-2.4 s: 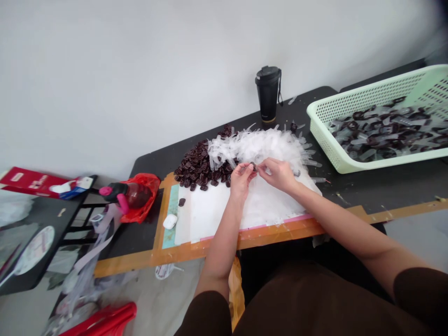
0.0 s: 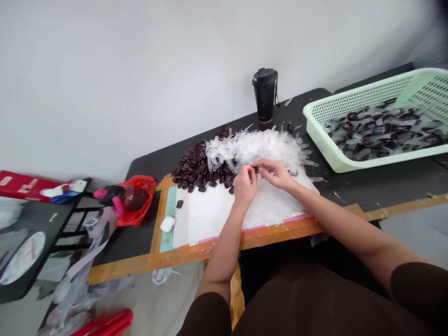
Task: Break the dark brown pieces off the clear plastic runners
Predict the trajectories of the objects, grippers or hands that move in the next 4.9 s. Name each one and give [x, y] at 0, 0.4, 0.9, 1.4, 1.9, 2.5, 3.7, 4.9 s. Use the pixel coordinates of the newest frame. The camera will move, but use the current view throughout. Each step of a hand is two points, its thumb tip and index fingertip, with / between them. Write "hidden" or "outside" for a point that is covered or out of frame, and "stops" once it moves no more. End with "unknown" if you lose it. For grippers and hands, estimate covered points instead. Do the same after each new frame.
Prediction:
right hand: [257, 170]/[251, 168] [257, 169]/[256, 170] [260, 162]/[263, 165] [261, 161]/[261, 166] [259, 165]/[262, 170] [258, 165]/[259, 169] [259, 162]/[261, 166] [258, 160]/[262, 167]

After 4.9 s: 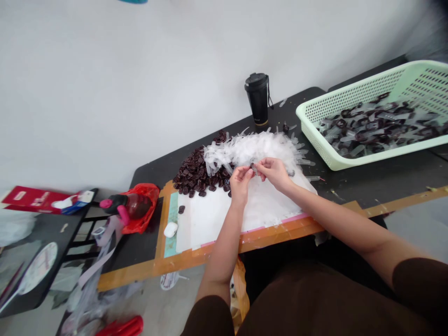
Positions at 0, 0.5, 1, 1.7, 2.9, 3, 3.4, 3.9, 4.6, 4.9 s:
dark brown plastic piece: hidden hidden hidden [231, 186] [243, 180] [246, 181] [245, 187] [244, 184] [246, 169] [247, 169]
left hand: [253, 171]/[249, 169] [254, 171]/[251, 168] [247, 170]/[248, 173] [239, 192]/[234, 187] [243, 185]/[248, 180] [242, 182]/[245, 177] [239, 174]/[238, 171] [246, 187]/[247, 183] [247, 171]/[242, 165] [249, 171]/[246, 164]
right hand: [254, 163]/[259, 169] [253, 163]/[257, 169] [251, 179]/[249, 172] [255, 166]/[252, 163] [258, 165]/[259, 167] [256, 163]/[261, 168] [261, 156]/[259, 154] [256, 162]/[259, 166] [252, 171]/[250, 171] [253, 170]/[254, 173]

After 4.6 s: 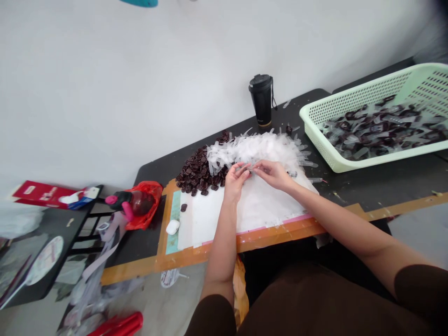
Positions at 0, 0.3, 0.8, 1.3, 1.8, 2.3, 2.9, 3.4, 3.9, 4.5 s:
left hand: [250, 171]/[244, 165] [251, 171]/[248, 164] [252, 173]/[247, 167] [251, 171]/[247, 167] [255, 174]/[249, 170] [252, 172]/[251, 169] [251, 172]/[251, 169] [252, 173]/[252, 170] stops

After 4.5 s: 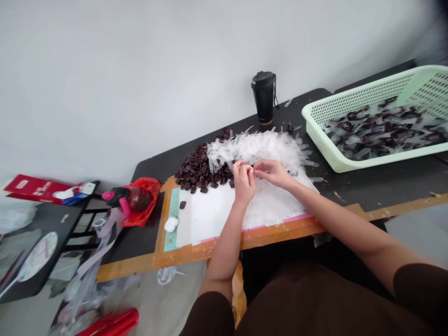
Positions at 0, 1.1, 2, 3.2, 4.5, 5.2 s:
left hand: [255, 169]/[254, 172] [252, 168]/[247, 167] [257, 172]/[252, 169] [255, 169]/[250, 168] [244, 164]/[249, 172] [236, 172]/[233, 176]
right hand: [254, 173]/[254, 172] [259, 164]/[258, 165] [257, 168]/[260, 172] [256, 166]/[260, 171] [256, 174]/[257, 172] [279, 146]/[271, 137]

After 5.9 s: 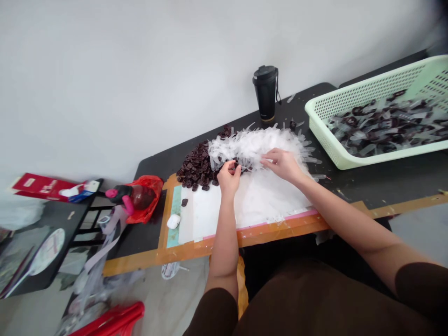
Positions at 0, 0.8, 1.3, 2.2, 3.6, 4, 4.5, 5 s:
dark brown plastic piece: [236, 165] [251, 165] [253, 166] [251, 164] [254, 163] stops
left hand: [241, 166]/[236, 162] [250, 163]/[252, 159] [252, 164]/[256, 161] [249, 164]/[250, 158] [257, 168]/[251, 162] stops

